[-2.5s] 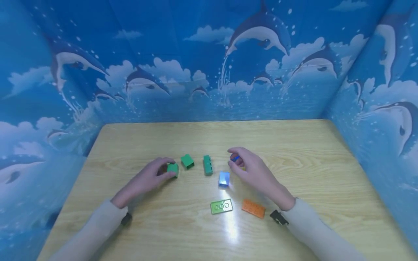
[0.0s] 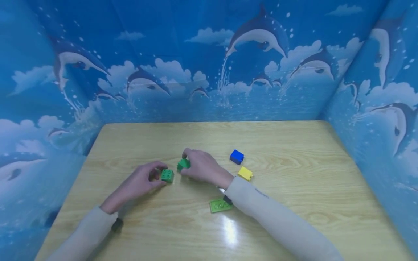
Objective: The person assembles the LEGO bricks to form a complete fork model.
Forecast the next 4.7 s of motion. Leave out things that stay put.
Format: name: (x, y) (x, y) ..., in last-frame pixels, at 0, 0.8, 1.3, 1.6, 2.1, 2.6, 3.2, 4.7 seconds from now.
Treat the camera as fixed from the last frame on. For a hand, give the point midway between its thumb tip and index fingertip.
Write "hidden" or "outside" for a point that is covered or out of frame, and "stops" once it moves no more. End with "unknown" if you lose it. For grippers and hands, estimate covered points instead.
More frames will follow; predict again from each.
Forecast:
green square brick: (184, 165) (173, 165) (167, 169) (166, 169) stops
left hand: (166, 176) (164, 175) (163, 175) (163, 175) (164, 175) (164, 175) (163, 176) (183, 205)
right hand: (181, 165) (173, 166) (167, 170) (166, 171) (163, 170) (162, 172) (162, 173) (230, 182)

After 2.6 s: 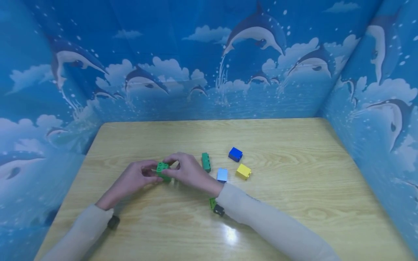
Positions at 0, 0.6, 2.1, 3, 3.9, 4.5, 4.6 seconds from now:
lime green flat plate: (214, 204) (214, 204) (214, 204) (221, 202) (223, 205) (219, 201) (220, 201)
left hand: (163, 173) (162, 174) (182, 202) (213, 205) (213, 207) (210, 196) (210, 194)
right hand: (161, 170) (161, 171) (229, 179) (252, 203) (252, 207) stops

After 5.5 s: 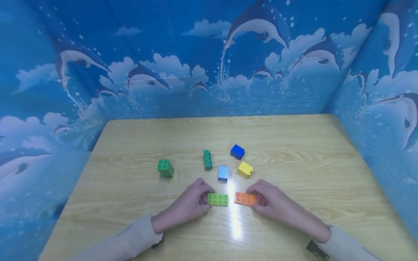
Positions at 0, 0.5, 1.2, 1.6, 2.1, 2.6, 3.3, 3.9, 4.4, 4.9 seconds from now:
yellow square brick: (246, 170) (246, 170) (246, 170) (246, 170) (246, 170) (245, 169) (247, 170) (250, 169) (253, 175) (250, 186)
right hand: (249, 201) (246, 201) (243, 201) (245, 193) (251, 172) (248, 171) (249, 173) (252, 171) (255, 176) (251, 187)

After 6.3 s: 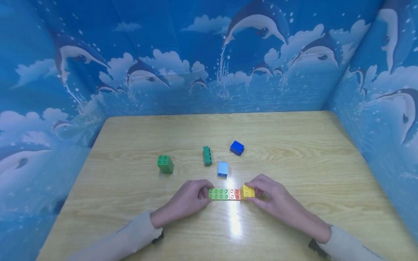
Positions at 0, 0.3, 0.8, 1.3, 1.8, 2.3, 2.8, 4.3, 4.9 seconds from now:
right hand: (247, 193) (247, 195) (247, 194) (247, 193) (247, 193) (244, 194) (244, 193) (242, 192) (250, 152)

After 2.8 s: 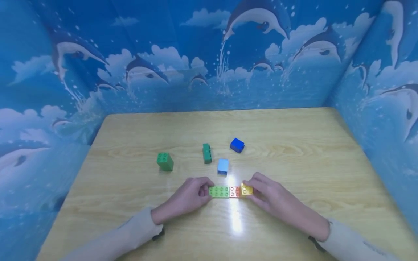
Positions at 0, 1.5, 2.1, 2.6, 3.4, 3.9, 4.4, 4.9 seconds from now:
dark blue square brick: (237, 145) (237, 145) (237, 145) (237, 146) (240, 146) (246, 150) (245, 156) (237, 173)
right hand: (244, 191) (242, 189) (250, 150) (242, 142) (242, 149) (249, 151) (246, 157) (238, 174)

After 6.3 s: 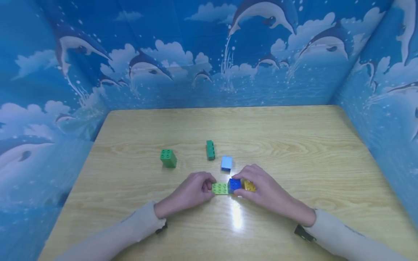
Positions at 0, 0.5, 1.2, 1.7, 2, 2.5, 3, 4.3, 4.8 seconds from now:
light blue square brick: (227, 163) (227, 163) (227, 163) (227, 163) (227, 163) (227, 163) (227, 163) (227, 169) (226, 173)
left hand: (214, 190) (215, 191) (215, 192) (216, 193) (215, 192) (216, 192) (219, 173) (227, 170) (225, 172)

